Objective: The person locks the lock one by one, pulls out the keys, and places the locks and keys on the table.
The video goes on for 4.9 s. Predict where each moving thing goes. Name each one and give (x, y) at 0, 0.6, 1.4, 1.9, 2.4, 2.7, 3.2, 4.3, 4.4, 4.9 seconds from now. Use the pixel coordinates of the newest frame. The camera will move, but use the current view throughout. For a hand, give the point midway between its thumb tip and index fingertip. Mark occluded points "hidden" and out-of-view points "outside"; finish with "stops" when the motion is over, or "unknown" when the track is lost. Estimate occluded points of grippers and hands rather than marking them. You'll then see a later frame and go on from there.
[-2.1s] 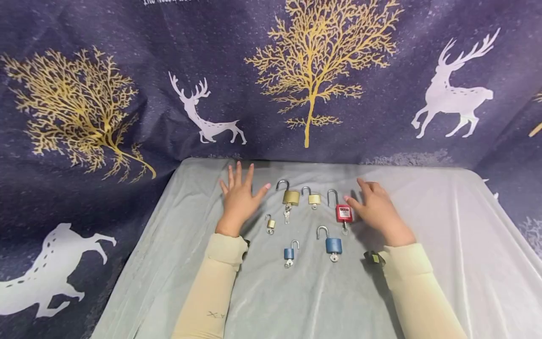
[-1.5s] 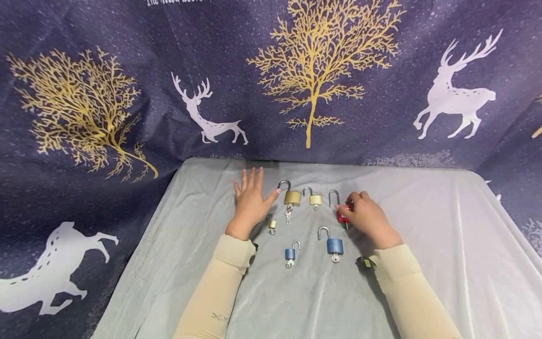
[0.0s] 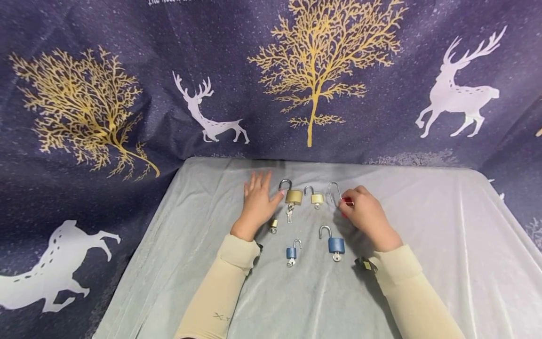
red padlock: (346, 205) (330, 208) (313, 212) (309, 208) (312, 203) (312, 202) (312, 199) (304, 192) stops
silver keys of the red padlock: hidden hidden (321, 230) hidden hidden hidden (323, 211) (315, 198) stops
left hand: (276, 181) (295, 187) (299, 192) (294, 187) (293, 187) (298, 186) (303, 186) (294, 180) stops
right hand: (342, 202) (325, 204) (309, 213) (311, 209) (313, 203) (313, 202) (316, 196) (312, 206) stops

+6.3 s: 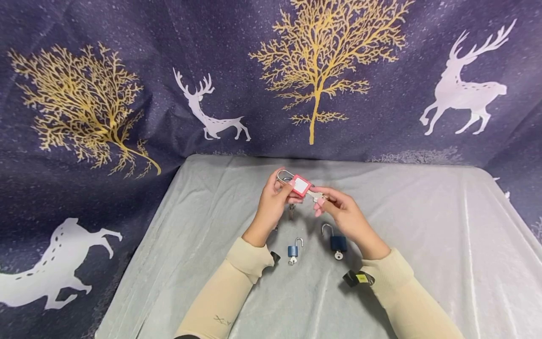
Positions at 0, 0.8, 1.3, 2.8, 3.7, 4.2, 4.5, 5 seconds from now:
red padlock: (300, 186) (291, 180) (275, 180) (256, 192) stops
silver keys of the red padlock: (317, 196) (322, 192) (342, 183) (368, 184) (369, 186) (366, 192) (365, 195) (366, 197)
left hand: (288, 175) (279, 171) (268, 173) (251, 185) (249, 191) (260, 208) (269, 218) (272, 223)
right hand: (315, 196) (323, 192) (343, 184) (373, 185) (372, 187) (368, 192) (369, 197) (371, 198)

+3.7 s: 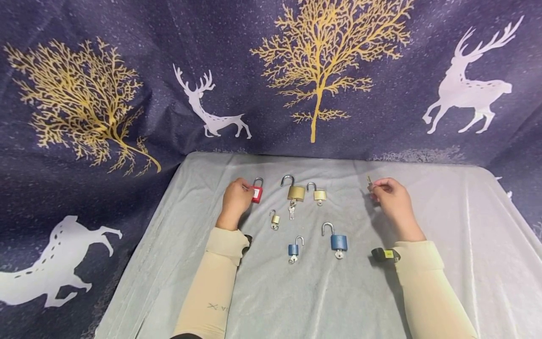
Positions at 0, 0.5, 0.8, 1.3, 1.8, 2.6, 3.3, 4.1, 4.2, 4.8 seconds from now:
silver keys of the red padlock: (371, 186) (368, 191) (367, 194) stops
tiny brass padlock: (275, 218) (275, 218) (276, 220) (275, 220) (276, 219) (279, 212) (282, 206) (307, 204) stops
tiny silver key: (275, 226) (275, 226) (275, 226) (275, 226) (276, 228) hidden hidden hidden hidden (316, 204)
left hand: (250, 189) (261, 207) (269, 217) (273, 221) (273, 222) (272, 219) (283, 209) (306, 209) (309, 209) (313, 208)
right hand: (374, 186) (370, 191) (370, 196) (372, 197) (373, 196) (375, 189) (371, 187) (330, 193) (326, 194) (319, 200)

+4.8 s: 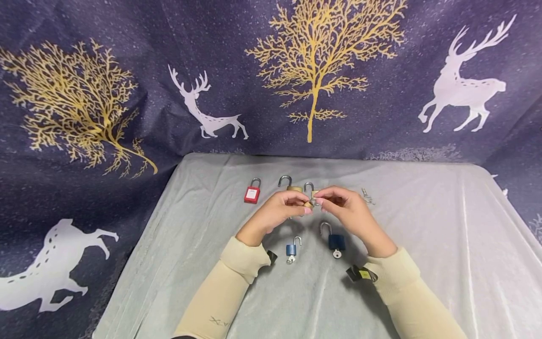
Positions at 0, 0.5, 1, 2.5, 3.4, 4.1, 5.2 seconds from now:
tiny brass padlock: (307, 203) (309, 200) (308, 197) (309, 199) (308, 193) stops
left hand: (310, 208) (309, 203) (308, 201) (311, 206) (306, 196) stops

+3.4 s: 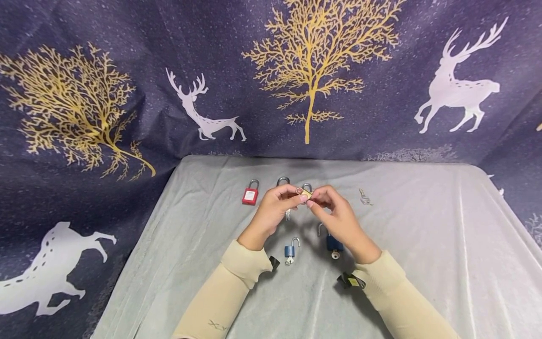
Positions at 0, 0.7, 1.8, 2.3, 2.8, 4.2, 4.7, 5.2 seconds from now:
tiny brass padlock: (306, 194) (306, 194) (305, 193) (305, 194) (300, 189) (249, 172) (238, 178) (235, 192)
tiny silver key: hidden (312, 198) (311, 196) (312, 198) (310, 196) (367, 173) (376, 178) (378, 188)
left hand: (304, 197) (304, 197) (303, 196) (304, 195) (300, 192) (249, 170) (237, 175) (233, 193)
right hand: (310, 202) (311, 199) (311, 197) (311, 198) (310, 196) (371, 172) (379, 176) (380, 186)

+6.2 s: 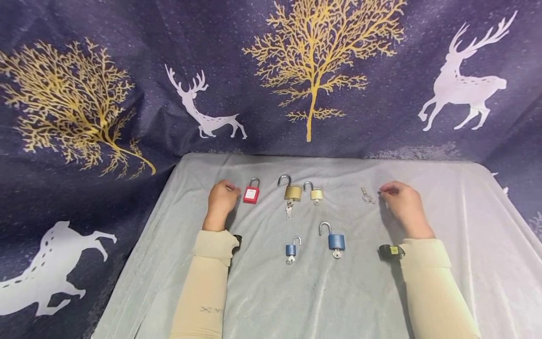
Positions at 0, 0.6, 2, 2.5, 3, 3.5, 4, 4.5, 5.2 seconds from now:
large brass padlock: (293, 192) (293, 192) (295, 192) (295, 193) (298, 195) (312, 202) (318, 206) (316, 207) (312, 202)
silver keys of the large brass padlock: (289, 208) (289, 208) (290, 210) (289, 211) (293, 212) (306, 218) (311, 222) (308, 221) (303, 217)
left hand: (236, 189) (267, 190) (295, 196) (294, 197) (297, 199) (312, 207) (318, 209) (316, 209) (315, 201)
right hand: (382, 192) (382, 195) (388, 185) (380, 182) (352, 180) (322, 178) (318, 181) (320, 183) (322, 178)

